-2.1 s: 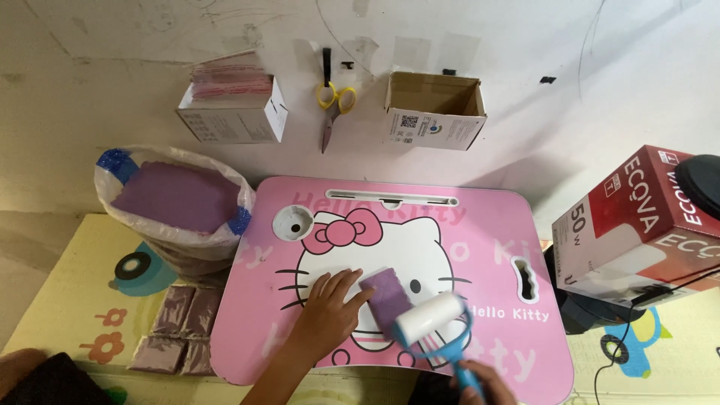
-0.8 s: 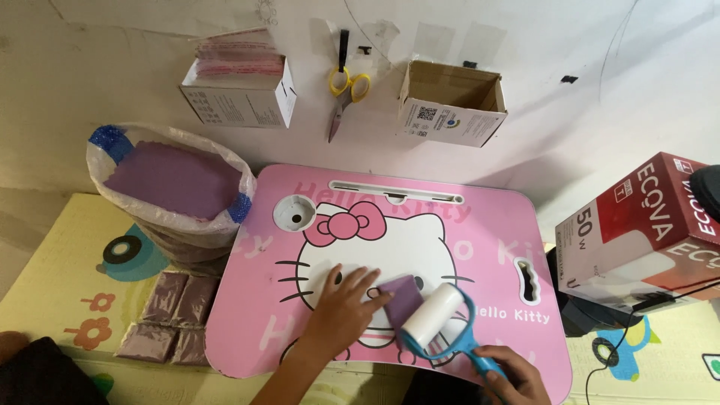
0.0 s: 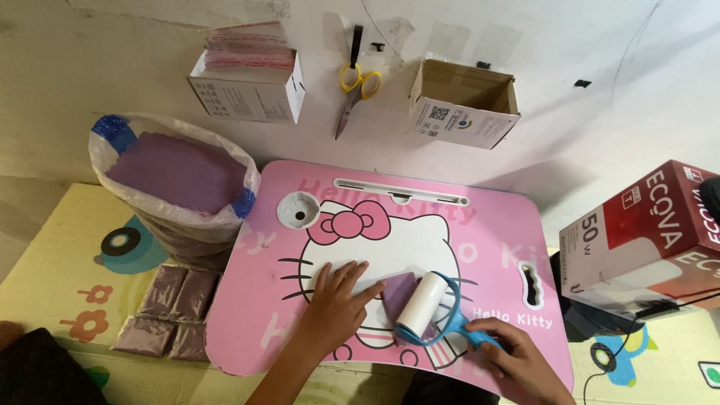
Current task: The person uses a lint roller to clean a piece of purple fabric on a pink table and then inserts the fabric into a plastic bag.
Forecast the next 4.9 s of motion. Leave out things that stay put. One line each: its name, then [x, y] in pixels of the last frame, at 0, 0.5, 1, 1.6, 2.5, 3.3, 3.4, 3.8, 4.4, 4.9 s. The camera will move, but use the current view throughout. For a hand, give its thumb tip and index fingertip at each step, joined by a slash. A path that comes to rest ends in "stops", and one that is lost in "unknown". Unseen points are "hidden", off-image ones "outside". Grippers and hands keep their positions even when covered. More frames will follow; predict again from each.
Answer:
blue lint roller with white roll: [436, 313] [406, 290] [422, 298] [440, 313] [440, 330] [446, 345] [438, 334] [420, 307] [410, 291] [444, 351]
left hand: [362, 305]/[381, 282] [360, 300]/[373, 269] [365, 302]/[375, 271] [364, 305]/[382, 281] [364, 306]/[382, 278] [366, 306]/[383, 279] [367, 306]/[383, 279] [365, 307]/[384, 276] [371, 307]/[381, 269] [368, 307]/[391, 279]
right hand: [479, 346]/[464, 331] [449, 321]/[433, 304] [463, 332]/[448, 314] [485, 350]/[468, 332] [473, 381]/[461, 355] [485, 395]/[473, 371] [480, 377]/[465, 354] [470, 341]/[448, 323] [452, 327]/[436, 311] [476, 401]/[470, 383]

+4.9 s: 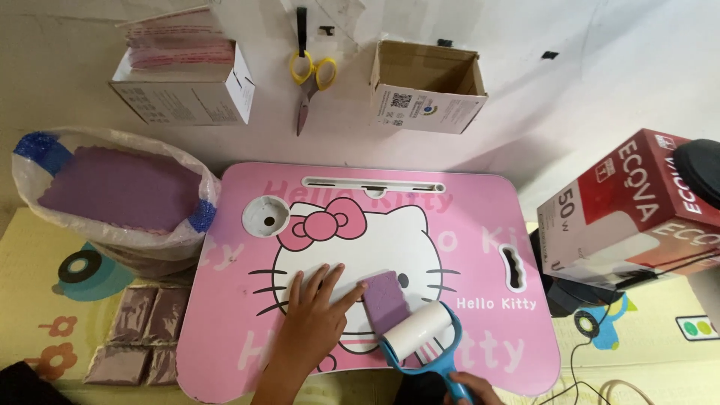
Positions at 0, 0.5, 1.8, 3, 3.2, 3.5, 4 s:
blue lint roller with white roll: [426, 343] [498, 160] [455, 78] stops
small purple fabric piece: [386, 301] [386, 301] [386, 301] [392, 287] [393, 287] [399, 291] [427, 325]
small clear plastic bag: hidden hidden hidden [225, 37] [227, 24] outside [410, 275]
left hand: [341, 313]/[362, 282] [342, 310]/[361, 284] [316, 291]/[324, 267] [217, 69]/[222, 74] [199, 28]/[214, 28] outside [401, 276]/[413, 265]
right hand: [459, 393]/[453, 375] [514, 241]/[550, 195] [401, 271]/[394, 271] [393, 272]/[391, 250] [393, 271]/[391, 250] [400, 266]/[395, 255] [444, 265]/[397, 239]

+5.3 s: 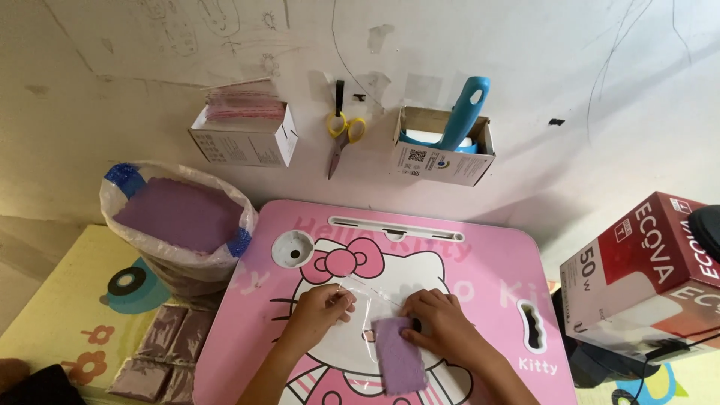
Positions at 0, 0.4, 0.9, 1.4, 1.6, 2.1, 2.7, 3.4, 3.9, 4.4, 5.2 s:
small purple fabric piece: [398, 354] [433, 304] [431, 283] [429, 290] [423, 296] [421, 302] [420, 314] [405, 314] [394, 308] [397, 289] [392, 310]
small clear plastic bag: [364, 323] [369, 322] [394, 337] [404, 339] [398, 340] [391, 336] [391, 335] [393, 334] [389, 329] [393, 314] [387, 321]
left hand: [349, 303]/[352, 304] [350, 308]/[353, 309] [389, 328]/[390, 326] [395, 321]/[397, 315] [396, 318]/[399, 310] [394, 313]/[396, 308] [388, 303]/[392, 297] [389, 305]/[393, 292] [386, 298]/[384, 283] [384, 296]/[375, 253] [380, 299]/[378, 288]
right hand: [406, 335]/[404, 321] [447, 288]/[445, 279] [449, 279]/[452, 268] [444, 278]/[448, 268] [436, 281]/[439, 271] [423, 291]/[436, 269] [418, 303]/[428, 277] [410, 305]/[417, 276] [410, 303]/[409, 296] [408, 303]/[417, 267] [407, 304]/[406, 298]

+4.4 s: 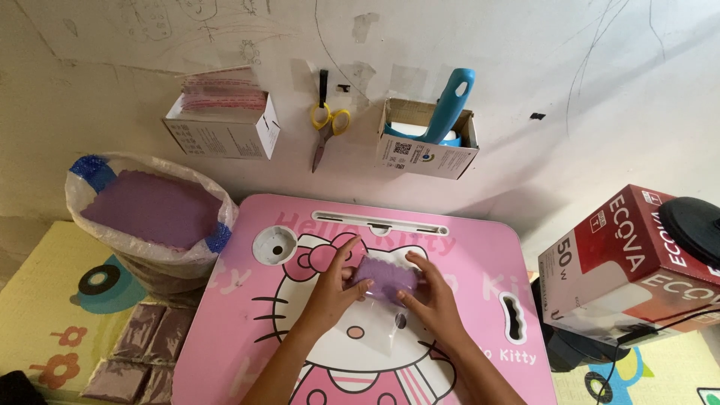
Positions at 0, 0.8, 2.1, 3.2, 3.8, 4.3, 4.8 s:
small purple fabric piece: [385, 280] [378, 302] [391, 297] [400, 296] [401, 293] [395, 287] [392, 283]
small clear plastic bag: [380, 306] [374, 313] [392, 292] [400, 287] [400, 287] [395, 283] [392, 280]
left hand: [372, 287]/[363, 245] [368, 291]/[365, 280] [380, 277]/[368, 239] [388, 277]/[374, 239] [391, 274]/[368, 237] [380, 267]/[370, 242] [376, 267]/[381, 260]
right hand: [395, 294]/[405, 259] [394, 295]/[393, 289] [410, 279]/[425, 249] [421, 272]/[444, 243] [420, 273]/[430, 248] [420, 269]/[407, 260] [417, 274]/[404, 260]

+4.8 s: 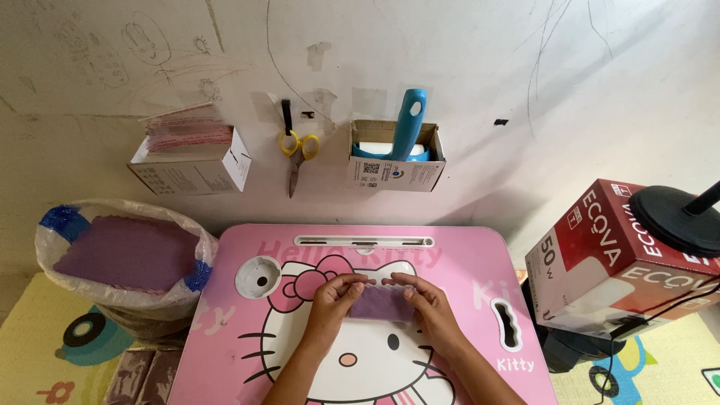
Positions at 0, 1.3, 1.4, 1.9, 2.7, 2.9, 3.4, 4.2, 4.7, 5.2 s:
small purple fabric piece: [380, 303] [385, 303] [386, 304] [379, 297] [379, 285] [383, 280] [390, 274] [385, 274] [381, 276] [355, 281]
small clear plastic bag: [380, 299] [385, 300] [386, 300] [381, 296] [379, 284] [383, 280] [390, 274] [385, 274] [381, 276] [355, 281]
left hand: [362, 288]/[368, 279] [355, 282]/[362, 279] [355, 283]/[360, 281] [363, 294]/[358, 269] [364, 294]/[352, 259] [376, 299]/[379, 284] [382, 301]/[380, 282] [362, 286]/[359, 271] [355, 285]/[355, 276] [328, 296]/[327, 285]
right hand: [404, 290]/[391, 277] [417, 284]/[407, 279] [419, 286]/[409, 282] [406, 292]/[404, 275] [397, 299]/[402, 266] [395, 302]/[398, 279] [402, 302]/[385, 285] [413, 281]/[421, 254] [411, 283]/[418, 256] [419, 280]/[421, 258]

